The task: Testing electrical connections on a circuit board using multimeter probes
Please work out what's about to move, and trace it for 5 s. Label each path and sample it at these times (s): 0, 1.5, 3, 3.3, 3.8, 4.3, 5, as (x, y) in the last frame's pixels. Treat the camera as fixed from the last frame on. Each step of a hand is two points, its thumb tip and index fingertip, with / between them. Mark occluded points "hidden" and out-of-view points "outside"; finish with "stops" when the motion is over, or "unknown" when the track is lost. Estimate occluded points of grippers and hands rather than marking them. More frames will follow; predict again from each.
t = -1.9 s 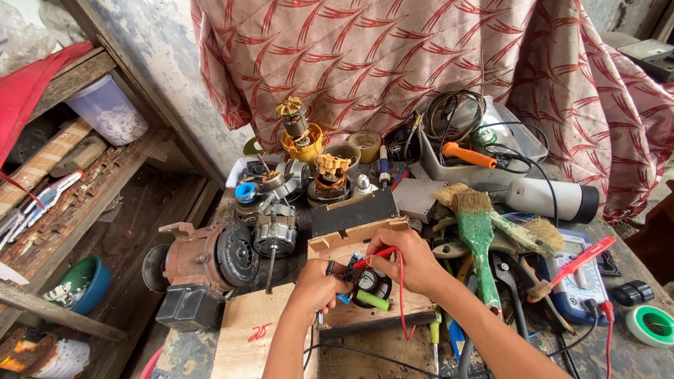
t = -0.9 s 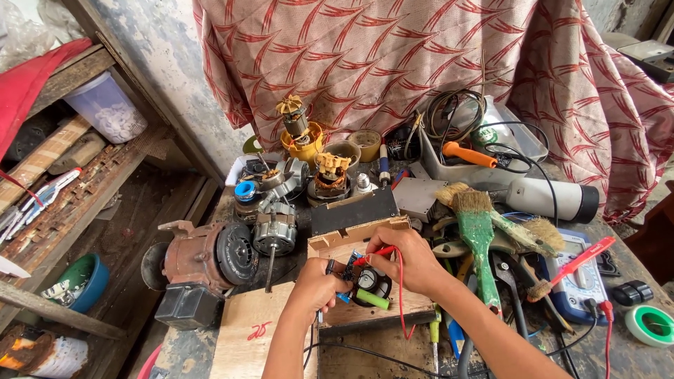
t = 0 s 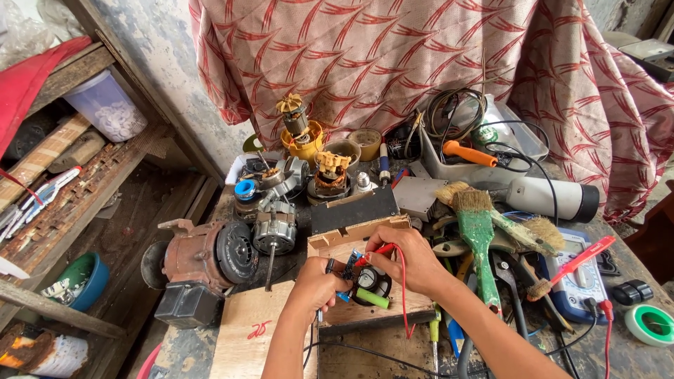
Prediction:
red multimeter probe: (382, 249) (377, 258) (377, 252) (377, 250) (376, 252) (373, 231) (372, 239)
black multimeter probe: (330, 267) (330, 264) (312, 259) (318, 260) (301, 276) (319, 277) (328, 260)
left hand: (349, 285)/(344, 281) (350, 284)/(348, 275) (332, 262)/(322, 255) (319, 257)/(319, 237) (298, 270)/(309, 259) (327, 254)/(319, 249) (334, 271)/(336, 275)
right hand: (367, 255)/(370, 254) (367, 264)/(364, 259) (367, 260)/(363, 254) (369, 256)/(364, 248) (368, 260)/(365, 253) (362, 231)/(364, 243) (357, 235)/(368, 251)

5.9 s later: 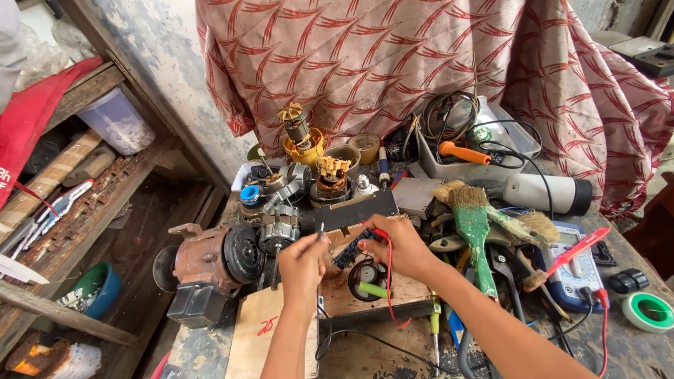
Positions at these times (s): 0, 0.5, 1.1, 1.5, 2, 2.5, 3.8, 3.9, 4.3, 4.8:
blue circuit board: (354, 247) (361, 235) (354, 242) (356, 247) (353, 238) (352, 255) (363, 241) stops
red multimeter probe: (379, 233) (387, 225) (384, 229) (381, 232) (383, 229) (372, 247) (380, 233) stops
black multimeter probe: (320, 240) (333, 271) (342, 277) (345, 284) (334, 278) (342, 273) (345, 267) stops
left hand: (327, 243)/(329, 237) (343, 250)/(342, 244) (353, 258)/(349, 252) (353, 268)/(351, 258) (337, 264)/(338, 255) (344, 265)/(343, 266) (349, 274)/(349, 266) stops
right hand: (359, 245)/(364, 238) (368, 232)/(372, 224) (362, 236)/(369, 237) (366, 251)/(363, 239) (363, 239)/(365, 238) (358, 256)/(354, 252) (361, 241)/(361, 238) (362, 241)/(361, 238) (365, 242)/(363, 237) (362, 246)/(361, 242)

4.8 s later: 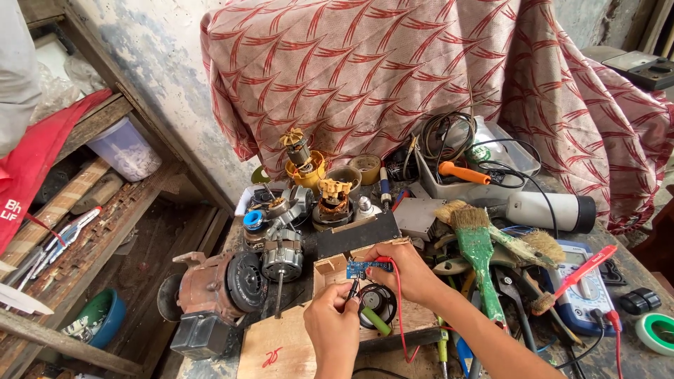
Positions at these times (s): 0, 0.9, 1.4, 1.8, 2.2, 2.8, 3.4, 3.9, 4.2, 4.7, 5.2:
black multimeter probe: (353, 290) (353, 289) (355, 288) (356, 286) (359, 290) (366, 284) (366, 284) (366, 284) hidden hidden hidden
left hand: (353, 301)/(354, 287) (352, 297)/(353, 282) (353, 295)/(355, 276) (355, 294)/(357, 276) (356, 303)/(360, 286) (360, 294)/(362, 274) (358, 293)/(359, 274) (361, 297)/(365, 280) (363, 291)/(365, 272) (363, 295)/(366, 282) (366, 291)/(368, 273)
right hand: (366, 271)/(365, 267) (367, 271)/(365, 264) (371, 268)/(359, 262) (375, 266)/(360, 260) (377, 265)/(362, 258) (378, 267)/(356, 252) (379, 267)/(355, 256) (379, 268)/(356, 257) (377, 277)/(355, 255) (372, 280)/(357, 254) (386, 279)/(357, 252)

